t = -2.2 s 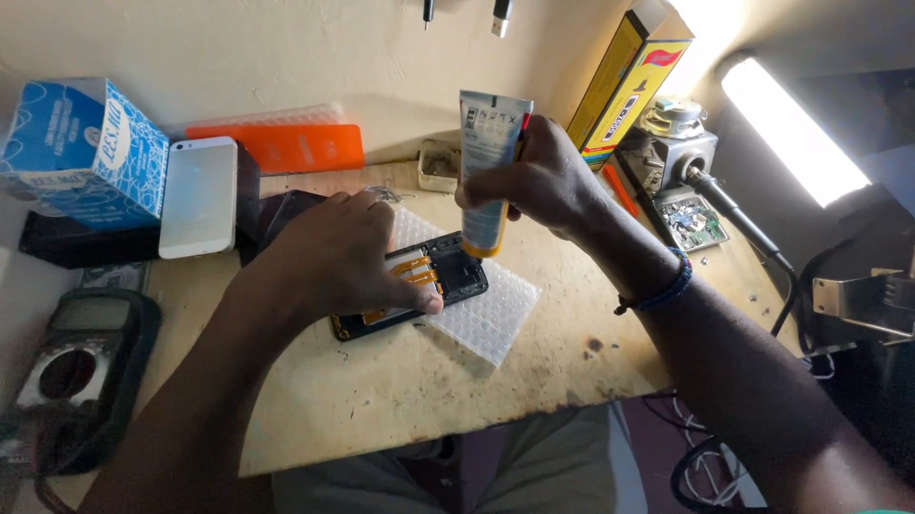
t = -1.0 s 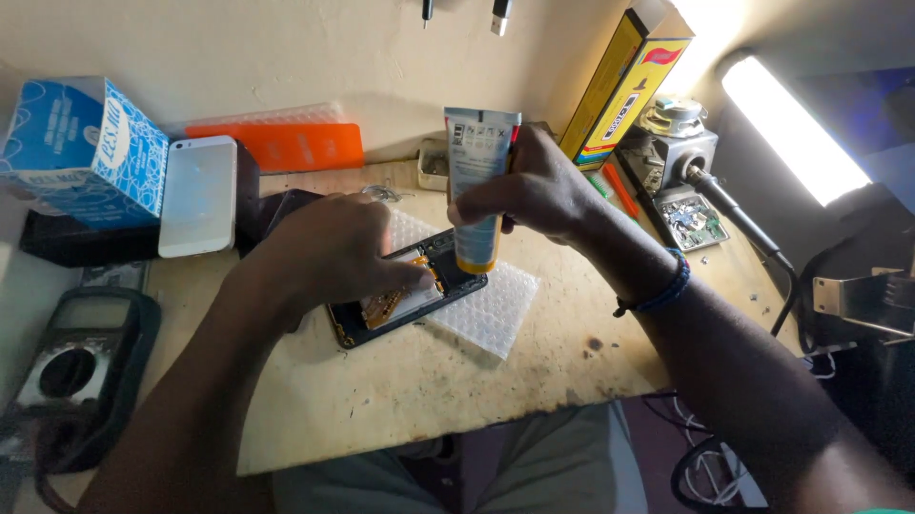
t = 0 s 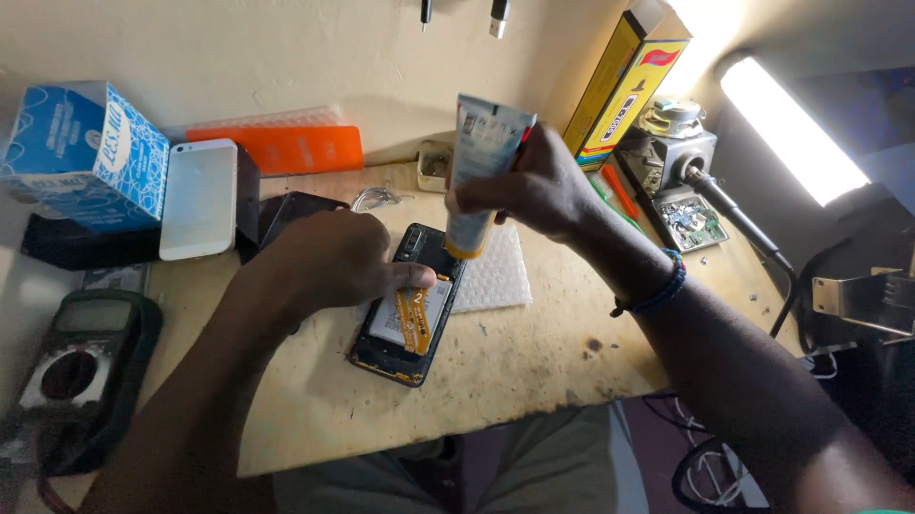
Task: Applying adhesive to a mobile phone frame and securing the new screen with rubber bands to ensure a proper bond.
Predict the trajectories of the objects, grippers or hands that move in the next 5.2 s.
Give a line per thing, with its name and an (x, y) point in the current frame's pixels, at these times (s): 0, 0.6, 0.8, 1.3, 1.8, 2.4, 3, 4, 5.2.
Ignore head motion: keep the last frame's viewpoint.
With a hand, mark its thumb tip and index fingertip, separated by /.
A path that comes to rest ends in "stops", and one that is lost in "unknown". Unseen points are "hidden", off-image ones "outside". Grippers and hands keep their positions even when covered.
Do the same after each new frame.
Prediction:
yellow T-7000 glue tube: (480, 176) (483, 172) (479, 176) (472, 190) (471, 200) (466, 212) (466, 216) (518, 99) (515, 103)
black phone body with orange flex cables: (407, 304) (410, 303) (413, 303) (414, 302) (418, 300) (421, 295) (425, 283) stops
left hand: (424, 273)/(375, 286) (424, 266)/(376, 283) (421, 266)/(379, 286) (417, 263)/(380, 280) (414, 259)/(382, 273) (415, 261)/(380, 275) (411, 252)/(376, 279) (386, 128)/(386, 122) (396, 137)/(403, 103)
right hand: (459, 200)/(459, 171) (456, 195)/(459, 168) (455, 201)/(459, 175) (446, 214)/(446, 183) (450, 225)/(445, 191) (447, 240)/(435, 204) (441, 246)/(432, 201) (523, 65)/(512, 84) (515, 77)/(491, 91)

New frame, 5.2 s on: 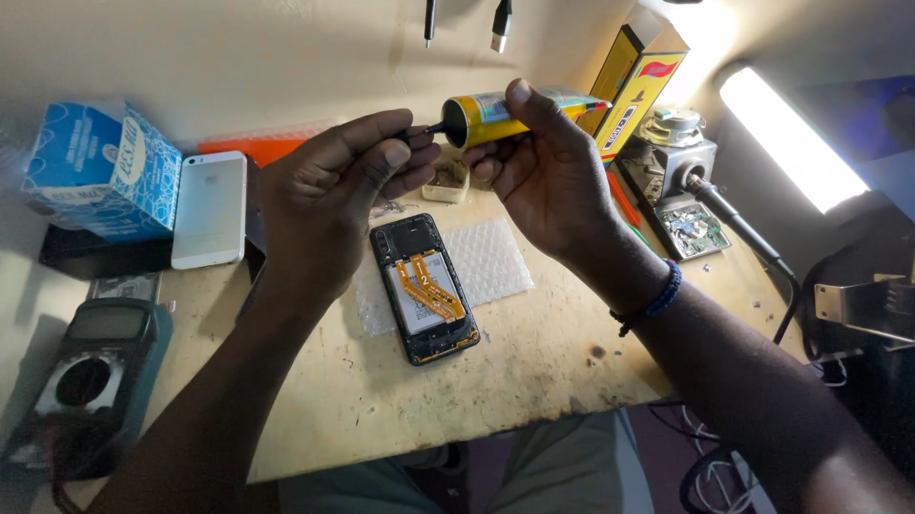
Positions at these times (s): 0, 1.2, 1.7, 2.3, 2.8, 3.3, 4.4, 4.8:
yellow T-7000 glue tube: (515, 116) (518, 111) (512, 117) (506, 118) (507, 118) (502, 122) (487, 129) (403, 98)
small black glue cap: (416, 137) (414, 137) (420, 155) (405, 148) (412, 147) (411, 150) (394, 196) (291, 127)
left hand: (400, 150)/(406, 118) (398, 152)/(404, 119) (415, 162)/(411, 152) (424, 167)/(401, 125) (417, 161)/(411, 141) (415, 158)/(407, 140) (457, 210)/(425, 142) (373, 132)/(352, 94)
right hand: (515, 92)/(491, 105) (514, 91)/(497, 108) (487, 124)/(467, 127) (493, 117)/(475, 123) (494, 115)/(467, 122) (489, 113)/(461, 126) (470, 141)/(447, 161) (585, 26)/(613, 57)

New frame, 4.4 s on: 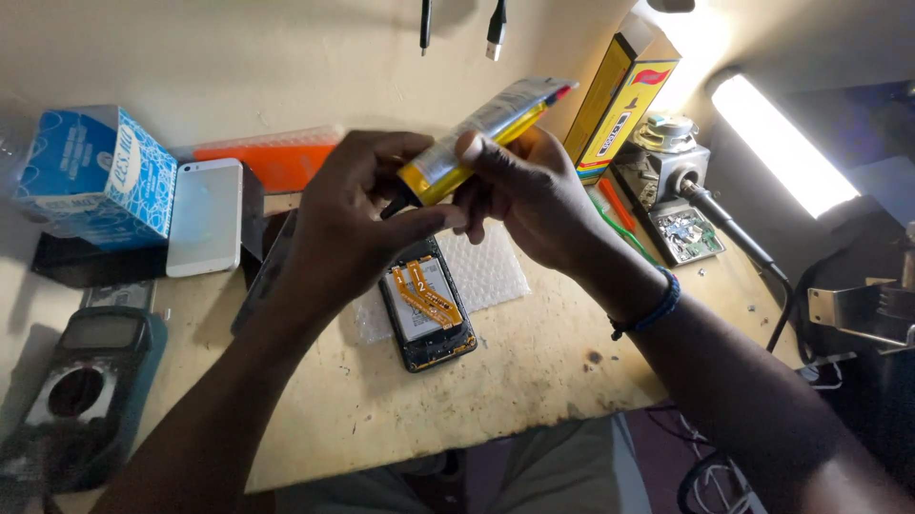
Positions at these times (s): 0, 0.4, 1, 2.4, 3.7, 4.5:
yellow T-7000 glue tube: (483, 137) (401, 107) (382, 100) (336, 107) (356, 146) (345, 124)
yellow cardboard glue box: (620, 100) (620, 100) (622, 65) (527, 120) (536, 98) (533, 115)
small black glue cap: (392, 204) (289, 136) (273, 120) (196, 97) (220, 130) (225, 123)
left hand: (454, 217)/(423, 150) (370, 141)/(350, 104) (347, 129)/(328, 99) (292, 110)/(277, 94) (311, 115)/(311, 146) (292, 88)/(323, 121)
right hand: (467, 149)/(444, 169) (579, 37)/(607, 67) (609, 83)/(687, 16) (477, 145)/(489, 77) (497, 125)/(510, 56) (466, 141)/(470, 89)

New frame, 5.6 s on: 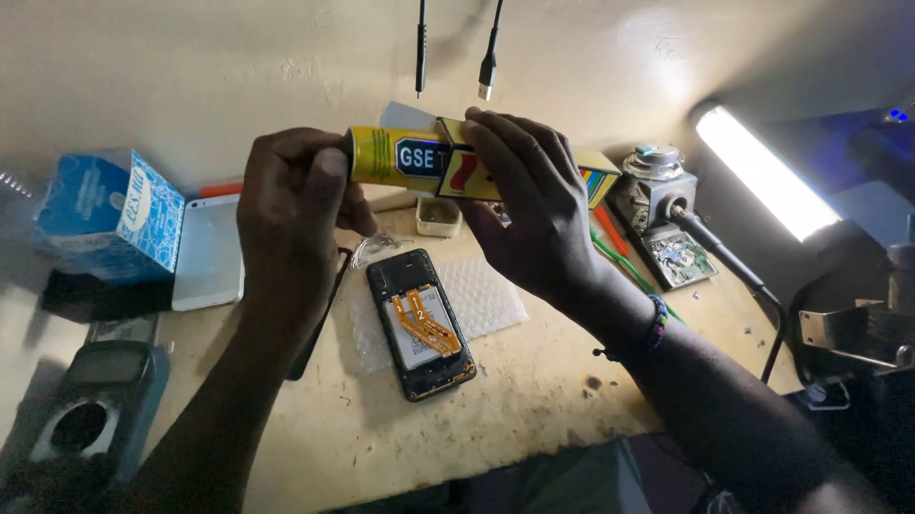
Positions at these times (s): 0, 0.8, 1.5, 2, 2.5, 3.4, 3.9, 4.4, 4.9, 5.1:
yellow T-7000 glue tube: (412, 157) (420, 182) hidden hidden hidden hidden hidden hidden hidden hidden
dark iridescent phone back cover: (315, 328) (315, 328) (315, 328) (315, 328) (315, 328) (303, 329) (368, 218) (411, 158) (424, 149) (429, 148)
yellow cardboard glue box: (518, 166) (496, 189) (479, 199) (614, 101) (599, 126) (599, 135) stops
left hand: (332, 158)/(334, 152) (398, 195)/(401, 176) (405, 203)/(413, 194) (320, 155)/(339, 143) (308, 156)/(319, 150) (341, 290)/(323, 258) (371, 213)/(355, 136) (365, 278)/(392, 217) (376, 317)/(450, 265) (377, 318)/(427, 256)
right hand: (454, 181)/(471, 131) (435, 206)/(451, 157) (420, 223)/(435, 170) (591, 96)/(667, 53) (584, 102)/(658, 67) (484, 154)/(508, 133) (416, 284)/(425, 202) (437, 228)/(451, 182) (450, 222)/(453, 156) (456, 220)/(454, 161)

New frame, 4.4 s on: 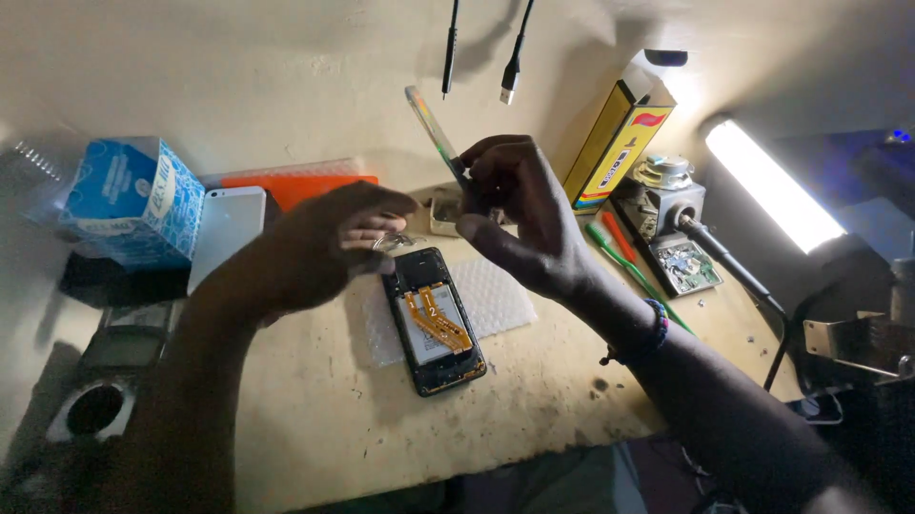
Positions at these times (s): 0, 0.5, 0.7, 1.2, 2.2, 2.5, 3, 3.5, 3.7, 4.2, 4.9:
black phone body with orange flex cables: (433, 321) (437, 324) (439, 316) (453, 301) (448, 319) (449, 324) (450, 323) (450, 323) (450, 322) (451, 195) (455, 237)
dark iridescent phone back cover: (448, 154) (459, 146) (464, 145) (459, 234) (445, 297) (446, 299) (449, 299) (448, 299) (448, 298) (449, 187) (456, 237)
white bubble wrap sheet: (469, 303) (469, 303) (480, 300) (425, 347) (472, 308) stops
left hand: (383, 272)/(411, 214) (390, 312)/(465, 264) (390, 313)/(441, 254) (381, 326)/(403, 242) (370, 298)/(396, 268) (375, 303)/(401, 270) (383, 317)/(405, 266) (378, 320)/(406, 258) (382, 330)/(408, 260) (414, 177)/(411, 157) (444, 206)/(437, 175)
right hand: (462, 224)/(476, 180) (473, 220)/(477, 156) (480, 218)/(478, 160) (476, 275)/(454, 201) (473, 343)/(427, 277) (474, 343)/(424, 280) (472, 352)/(418, 282) (469, 345)/(424, 281) (461, 349)/(441, 279) (447, 260)/(483, 205) (474, 189)/(472, 169)

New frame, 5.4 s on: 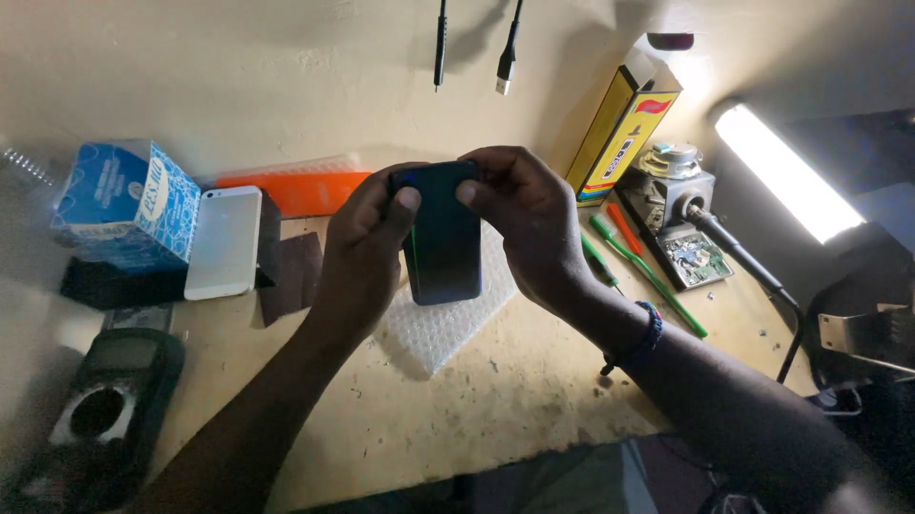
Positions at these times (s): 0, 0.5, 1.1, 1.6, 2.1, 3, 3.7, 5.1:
black phone body with orange flex cables: (440, 233) (443, 234) (444, 233) (444, 234) (435, 240) (403, 209) (432, 166) (422, 137)
dark iridescent phone back cover: (440, 233) (443, 234) (444, 233) (444, 234) (435, 240) (403, 209) (432, 166) (422, 137)
left hand: (408, 194)/(424, 173) (408, 188)/(428, 179) (413, 183)/(435, 179) (421, 182)/(437, 187) (407, 175)/(422, 186) (428, 172)/(408, 161) (420, 178)/(416, 161) (434, 234)/(420, 216)
right hand: (463, 190)/(462, 158) (465, 190)/(467, 163) (463, 191)/(470, 160) (470, 188)/(469, 165) (460, 189)/(458, 157) (434, 232)/(427, 200) (435, 227)/(450, 167) (461, 217)/(453, 137)

